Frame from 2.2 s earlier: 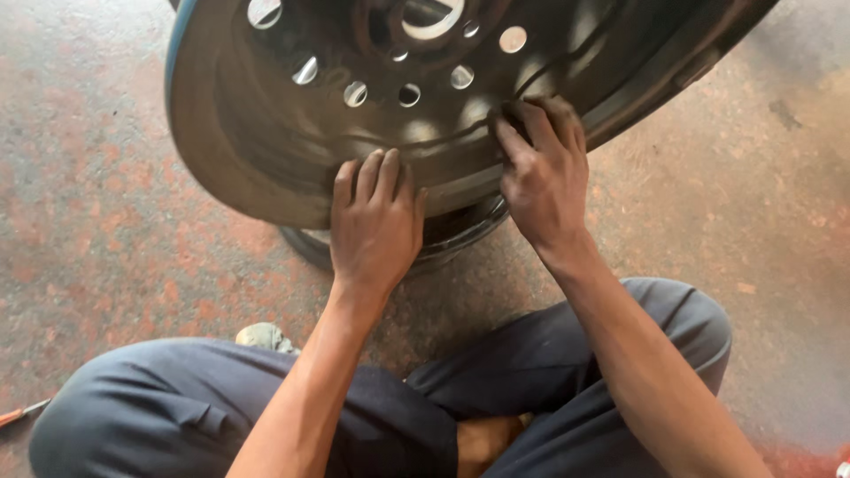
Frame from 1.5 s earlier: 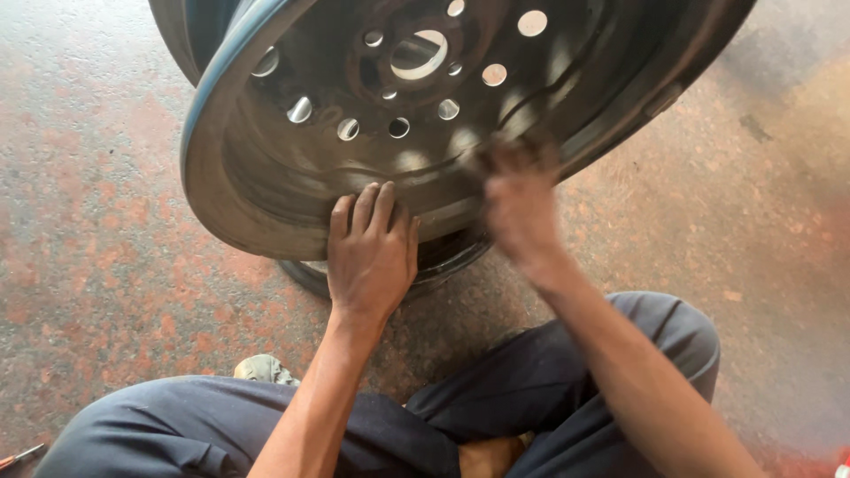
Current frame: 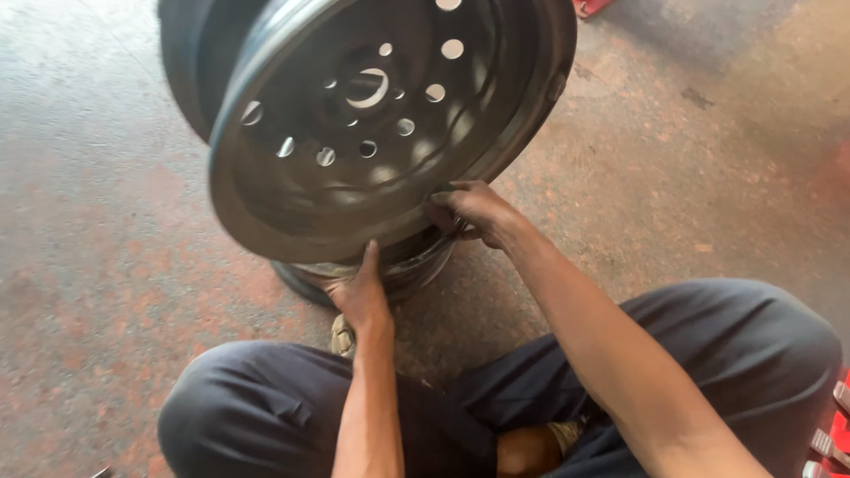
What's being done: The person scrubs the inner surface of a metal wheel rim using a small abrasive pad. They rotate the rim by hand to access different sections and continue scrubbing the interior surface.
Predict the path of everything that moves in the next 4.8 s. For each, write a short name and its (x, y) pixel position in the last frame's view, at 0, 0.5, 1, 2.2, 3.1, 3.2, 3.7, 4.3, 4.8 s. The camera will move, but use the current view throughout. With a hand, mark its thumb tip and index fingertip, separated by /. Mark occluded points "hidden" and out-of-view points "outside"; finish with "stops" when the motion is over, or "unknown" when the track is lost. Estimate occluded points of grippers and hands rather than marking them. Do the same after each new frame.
dusty steel wheel rim with holes: (372, 100) (335, 90) (351, 72) (570, 43) (570, 43) (570, 43) (570, 43) (577, 36) (586, 46)
silver and black wheel rim: (379, 272) (373, 247) (355, 235) (536, 156) (536, 156) (536, 156) (503, 140) (518, 157) (502, 149)
small reddish abrasive pad: (441, 212) (419, 205) (425, 187) (553, 160) (597, 292) (597, 285) (592, 270) (605, 291) (718, 232)
left hand: (375, 244)/(296, 251) (347, 241)/(315, 238) (356, 225)/(292, 231) (431, 138)/(408, 122) (539, 186)/(528, 170) (536, 192)/(525, 168) (559, 176)/(548, 150) (565, 192)/(555, 188) (578, 184)/(578, 184)
right hand: (436, 195)/(433, 193) (427, 188)/(427, 213) (435, 170)/(449, 199) (572, 167)/(556, 167) (609, 297)/(605, 279) (609, 290)/(604, 270) (603, 286)/(616, 273) (612, 298)/(621, 289) (685, 253)/(700, 258)

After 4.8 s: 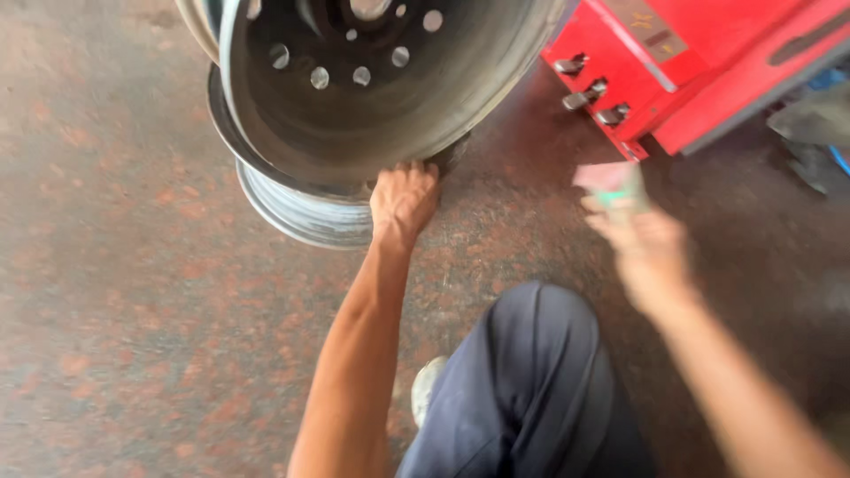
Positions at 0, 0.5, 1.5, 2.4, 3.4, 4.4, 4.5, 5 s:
dusty steel wheel rim with holes: (372, 53) (417, 49) (364, 77) (437, 205) (396, 120) (395, 143) (401, 141) (396, 154)
silver and black wheel rim: (325, 206) (351, 254) (266, 272) (339, 311) (288, 260) (307, 319) stops
small reddish abrasive pad: (607, 183) (442, 161) (406, 205) (424, 240) (404, 231) (445, 257) (398, 262) (406, 265)
left hand: (431, 182)/(424, 176) (411, 261)/(368, 234) (419, 305)/(386, 270) (450, 298)/(429, 284) (413, 290)/(415, 284) (365, 343)/(361, 282) (376, 347)/(367, 284) (372, 348)/(354, 268)
right hand: (605, 225)/(601, 209) (439, 179)/(431, 150) (419, 232)/(421, 193) (444, 247)/(434, 222) (408, 230)/(409, 212) (448, 271)/(447, 246) (401, 280)/(395, 254) (420, 292)/(408, 268)

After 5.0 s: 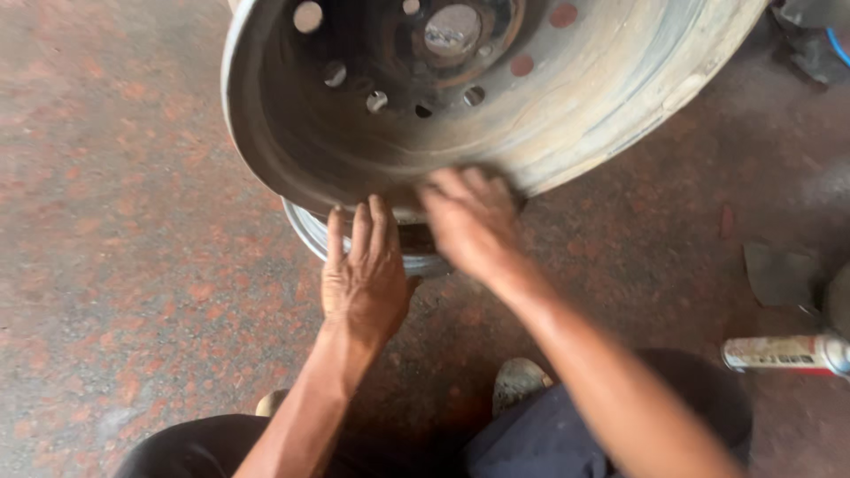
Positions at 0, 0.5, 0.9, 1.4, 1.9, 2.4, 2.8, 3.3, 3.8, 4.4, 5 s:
dusty steel wheel rim with holes: (458, 66) (467, 65) (465, 65) (465, 62) (477, 54) (467, 54) (469, 56) (484, 63) (472, 67) (475, 69) (472, 62)
small reddish abrasive pad: (429, 194) (496, 182) (493, 180) (418, 188) (490, 173) (427, 193) (411, 194) (519, 174) (389, 194) (462, 182) (485, 171)
left hand: (419, 274)/(386, 204) (413, 293)/(386, 211) (409, 282)/(398, 217) (436, 294)/(417, 223) (436, 284)/(427, 223) (427, 280)/(424, 217) (443, 293)/(419, 218) (439, 296)/(420, 222) (440, 294)/(421, 223) (348, 188)/(358, 138) (343, 182)/(321, 132)
right hand: (448, 216)/(432, 196) (520, 205)/(498, 165) (516, 203)/(486, 158) (448, 207)/(433, 199) (493, 204)/(480, 199) (445, 197)/(417, 176) (439, 205)/(402, 182) (527, 194)/(523, 197) (401, 187)/(396, 177) (460, 213)/(460, 193) (486, 201)/(463, 173)

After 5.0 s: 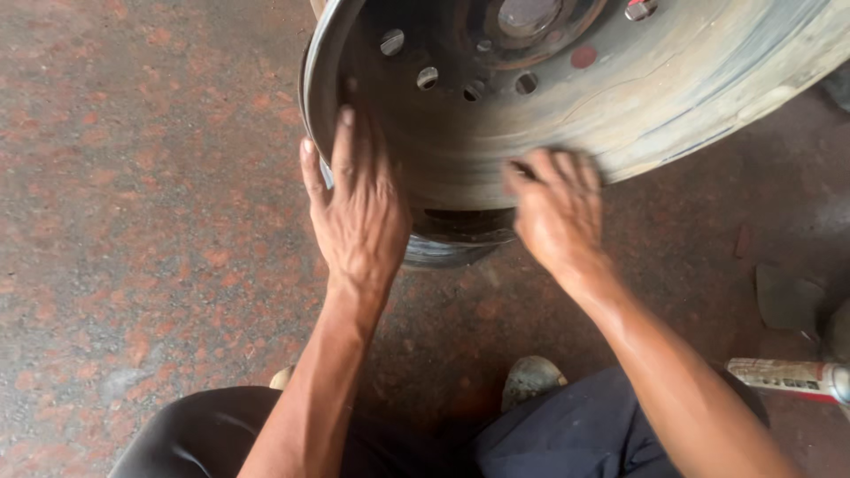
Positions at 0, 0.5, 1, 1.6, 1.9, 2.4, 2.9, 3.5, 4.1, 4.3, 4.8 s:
dusty steel wheel rim with holes: (531, 60) (533, 62) (507, 67) (529, 64) (517, 66) (543, 79) (531, 75) (540, 68) (523, 84) (516, 88) (524, 92)
small reddish abrasive pad: (522, 171) (456, 184) (489, 176) (430, 174) (443, 182) (460, 205) (523, 177) (465, 176) (572, 152) (530, 166) (566, 176)
left hand: (382, 164)/(369, 110) (387, 171)/(403, 129) (345, 160)/(325, 146) (364, 163)/(336, 140) (354, 147)/(328, 130) (357, 125)/(346, 139) (368, 159)/(350, 155) (392, 180)/(361, 167) (391, 184)/(355, 171) (390, 185)/(361, 173) (388, 184)/(366, 175)
right hand: (519, 201)/(499, 171) (470, 215)/(457, 187) (497, 207)/(479, 177) (432, 202)/(427, 173) (451, 207)/(437, 177) (477, 225)/(464, 199) (522, 210)/(509, 185) (479, 198)/(465, 180) (561, 188)/(550, 180) (552, 197)/(531, 187) (540, 192)/(535, 186)

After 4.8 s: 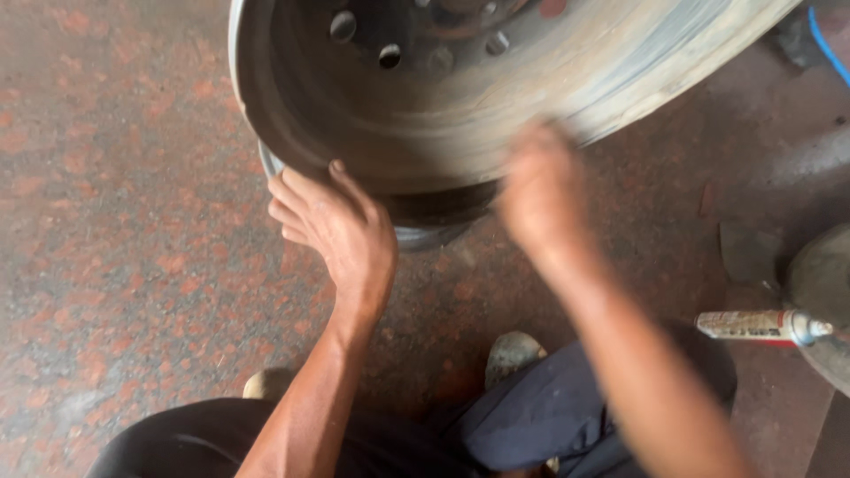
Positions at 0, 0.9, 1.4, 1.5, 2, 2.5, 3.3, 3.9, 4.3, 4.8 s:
dusty steel wheel rim with holes: (471, 50) (493, 40) (474, 31) (472, 28) (477, 35) (471, 30) (486, 38) (478, 12) (486, 15) (493, 16)
small reddish abrasive pad: (525, 141) (411, 173) (467, 141) (533, 123) (422, 163) (466, 150) (513, 136) (395, 149) (413, 161) (369, 162)
left hand: (331, 164)/(306, 156) (337, 158)/(304, 154) (324, 152)/(290, 141) (325, 156)/(284, 144) (327, 154)/(285, 143) (331, 162)/(288, 156) (355, 183)/(290, 160) (344, 194)/(294, 161) (351, 199)/(298, 164) (350, 193)/(298, 157)
right hand: (499, 160)/(493, 154) (419, 187)/(406, 161) (479, 150)/(470, 144) (519, 133)/(508, 126) (440, 163)/(424, 150) (471, 156)/(465, 168) (517, 150)/(513, 154) (388, 159)/(377, 150) (391, 164)/(377, 153) (384, 182)/(363, 158)

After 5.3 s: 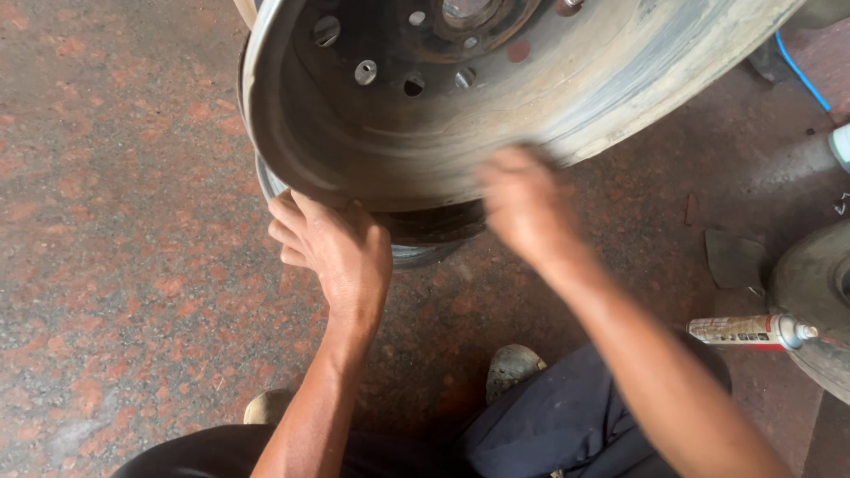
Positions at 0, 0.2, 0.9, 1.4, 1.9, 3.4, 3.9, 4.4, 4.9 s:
small reddish abrasive pad: (493, 170) (444, 173) (495, 139) (435, 141) (460, 139) (500, 145) (515, 150) (432, 162) (420, 152)
left hand: (352, 214)/(300, 175) (367, 200)/(314, 166) (303, 150)/(292, 158) (306, 147)/(301, 151) (299, 144)/(288, 146) (300, 152)/(287, 155) (302, 158)/(290, 157) (326, 174)/(272, 170) (323, 179)/(281, 170)
right hand: (488, 179)/(483, 188) (445, 178)/(444, 159) (481, 157)/(474, 136) (446, 163)/(444, 137) (460, 173)/(451, 130) (497, 158)/(485, 142) (506, 157)/(514, 135) (432, 176)/(433, 152) (430, 175)/(411, 144)

